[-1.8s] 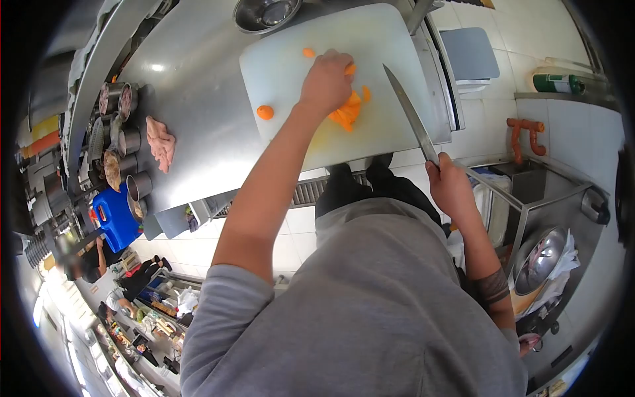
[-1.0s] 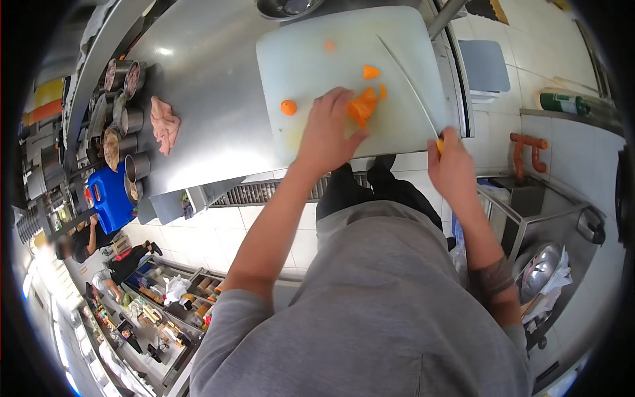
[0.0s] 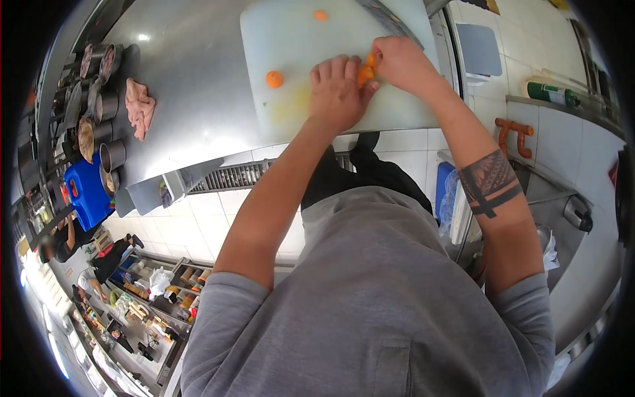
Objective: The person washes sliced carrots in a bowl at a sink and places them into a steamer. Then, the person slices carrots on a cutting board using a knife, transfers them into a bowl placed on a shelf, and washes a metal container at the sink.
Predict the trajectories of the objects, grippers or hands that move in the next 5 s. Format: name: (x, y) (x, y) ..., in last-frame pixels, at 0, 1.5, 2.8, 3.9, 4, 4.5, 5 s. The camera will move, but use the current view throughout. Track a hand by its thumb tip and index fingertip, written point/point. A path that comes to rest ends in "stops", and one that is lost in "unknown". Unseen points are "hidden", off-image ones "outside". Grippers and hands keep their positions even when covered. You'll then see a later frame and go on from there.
yellow-handled kitchen knife: (400, 28) (398, 30) (379, 29) (379, 29) (379, 29) (396, 34) (411, 97)
pile of carrot slices: (363, 74) hidden (317, 77) (317, 77) (317, 77) (355, 73) (371, 73)
left hand: (374, 84)/(360, 61) (368, 84)/(364, 66) (271, 176)/(254, 154) (282, 144)/(264, 120) (293, 150)/(279, 125) (367, 84)/(355, 55) (372, 89)/(373, 67)
right hand: (381, 58)/(380, 57) (418, 86)/(429, 67) unknown

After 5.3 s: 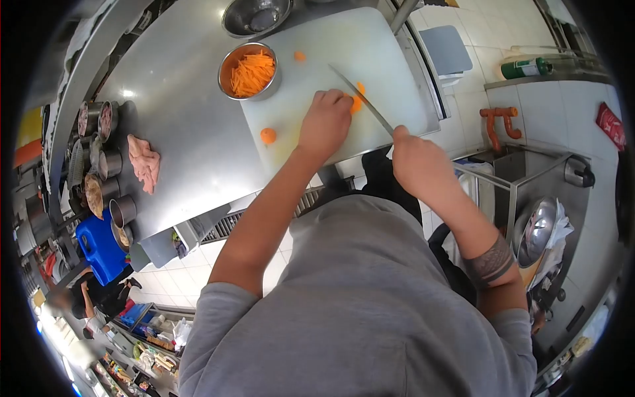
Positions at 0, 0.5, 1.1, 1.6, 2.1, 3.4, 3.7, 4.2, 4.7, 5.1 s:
yellow-handled kitchen knife: (381, 119) (372, 126) (366, 124) (363, 127) (358, 130) (348, 139) (344, 135) (341, 134) (339, 139) (345, 144)
pile of carrot slices: (355, 103) (353, 107) (350, 109) (348, 108) (346, 109) (339, 108) stops
left hand: (347, 111)/(352, 102) (346, 110)/(350, 104) (344, 109)/(346, 105) (341, 113)/(342, 109) (338, 116)/(340, 112) (328, 112)/(328, 108) (325, 110)/(325, 107) (318, 107)/(320, 103) (313, 107)/(314, 103) (305, 90)/(316, 93)
right hand: (400, 151)/(407, 147) (391, 160)/(395, 155) (384, 155)/(388, 149) (379, 155)/(382, 150) (375, 159)/(377, 155) (361, 167)/(367, 162) (358, 162)/(363, 156) (355, 165)/(360, 158) (350, 167)/(355, 163) (355, 163)/(363, 169)

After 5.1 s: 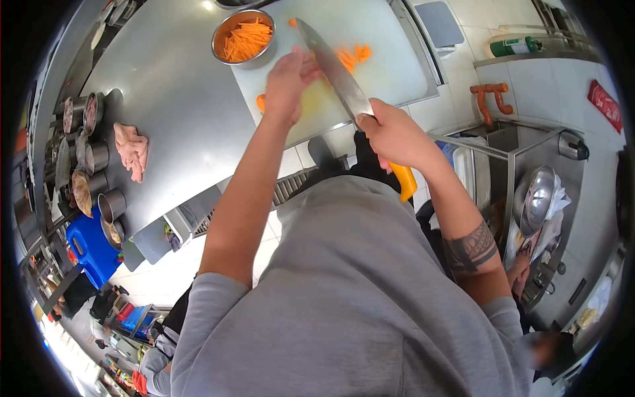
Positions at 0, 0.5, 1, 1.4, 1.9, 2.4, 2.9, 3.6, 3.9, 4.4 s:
yellow-handled kitchen knife: (352, 96) (391, 85) (349, 97) (307, 87) (329, 70) (315, 75) (384, 95) (493, 109) (445, 114) (449, 117)
thick carrot chunk: (262, 102) (262, 102) (262, 102) (262, 102) (262, 102) (262, 102) (266, 100) (302, 81) (320, 73) (320, 78)
left hand: (304, 51)/(314, 56) (311, 45)/(318, 53) (351, 46)/(348, 34) (292, 14)/(293, 2) (233, 21)/(235, 13) (223, 48)/(224, 39) (268, 105)/(261, 90) (363, 28)/(371, 14) (314, 39)/(327, 12) (319, 85)/(312, 70)
right hand: (362, 119)/(370, 127) (392, 103)/(399, 117) (340, 109)/(344, 122) (299, 97)/(304, 111) (328, 88)/(333, 100) (317, 96)/(325, 106) (395, 118)/(401, 121) (485, 125)/(477, 129) (453, 137)/(454, 151) (450, 145)/(454, 154)

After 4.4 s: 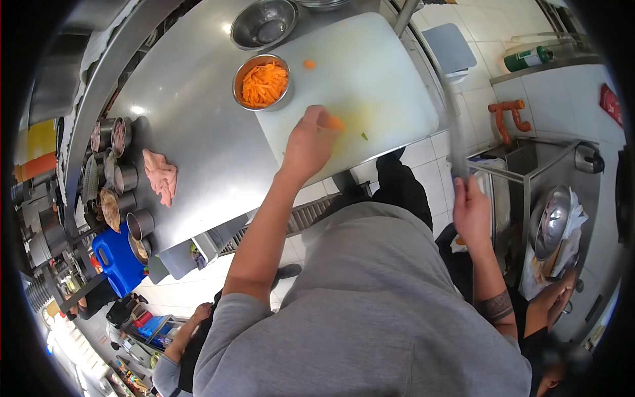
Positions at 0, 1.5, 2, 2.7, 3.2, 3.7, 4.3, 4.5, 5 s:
yellow-handled kitchen knife: (457, 154) (390, 155) (384, 155) (383, 152) (385, 154) (376, 142) (379, 143) (378, 148) (383, 150)
thick carrot chunk: (334, 124) (362, 123) (361, 123) (359, 126) (357, 125) (362, 125) (359, 124) stops
left hand: (334, 130)/(327, 115) (358, 128)/(358, 122) (354, 127)/(354, 121) stops
right hand: (458, 182)/(462, 190) (412, 188)/(414, 186) (405, 186)/(405, 181) (406, 187)/(408, 183) (412, 190)/(412, 186) (398, 175)/(399, 170) (405, 179)/(404, 171) (402, 185)/(402, 177) (408, 185)/(407, 179)

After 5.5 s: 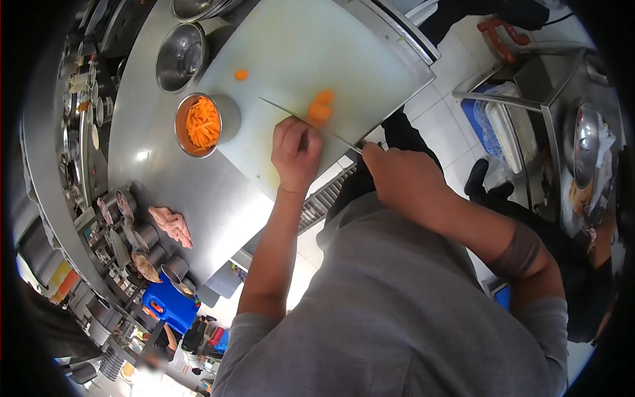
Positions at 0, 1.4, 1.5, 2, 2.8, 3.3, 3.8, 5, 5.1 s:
yellow-handled kitchen knife: (342, 141) (341, 145) (340, 146) (333, 137) (332, 142) (335, 134) (331, 135) (346, 147) (341, 141)
thick carrot chunk: (311, 124) (311, 127) (311, 127) (309, 124) (309, 125) (312, 130) (309, 136) (315, 137) (315, 136)
left hand: (311, 129)/(307, 125) (310, 131)/(306, 127) (309, 131)/(306, 127) (310, 130)/(306, 126) (309, 131)/(306, 127) (311, 133)/(307, 126) (316, 143)/(307, 134) (307, 139)/(305, 135) (308, 140)/(307, 137)
right hand: (386, 170)/(381, 163) (380, 174)/(378, 166) (382, 178)/(377, 167) (366, 161)/(365, 155) (369, 170)/(368, 164) (361, 154)/(362, 146) (356, 154)/(360, 147) (382, 166)/(382, 162) (370, 158)/(376, 154)

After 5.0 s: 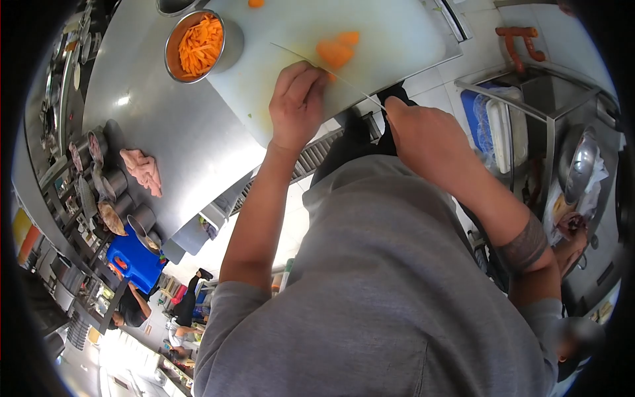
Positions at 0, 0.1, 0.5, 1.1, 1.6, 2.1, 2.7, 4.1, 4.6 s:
yellow-handled kitchen knife: (364, 94) (358, 88) (362, 95) (356, 89) (355, 91) (360, 93) (352, 86) (364, 102) (370, 115)
right hand: (400, 124)/(401, 119) (387, 113)/(393, 111) (406, 128)/(399, 117) (393, 119)/(389, 110) (385, 116)/(386, 110) (401, 124)/(396, 115) (386, 108)/(388, 105) (376, 136)/(385, 139) (379, 149)/(386, 148)

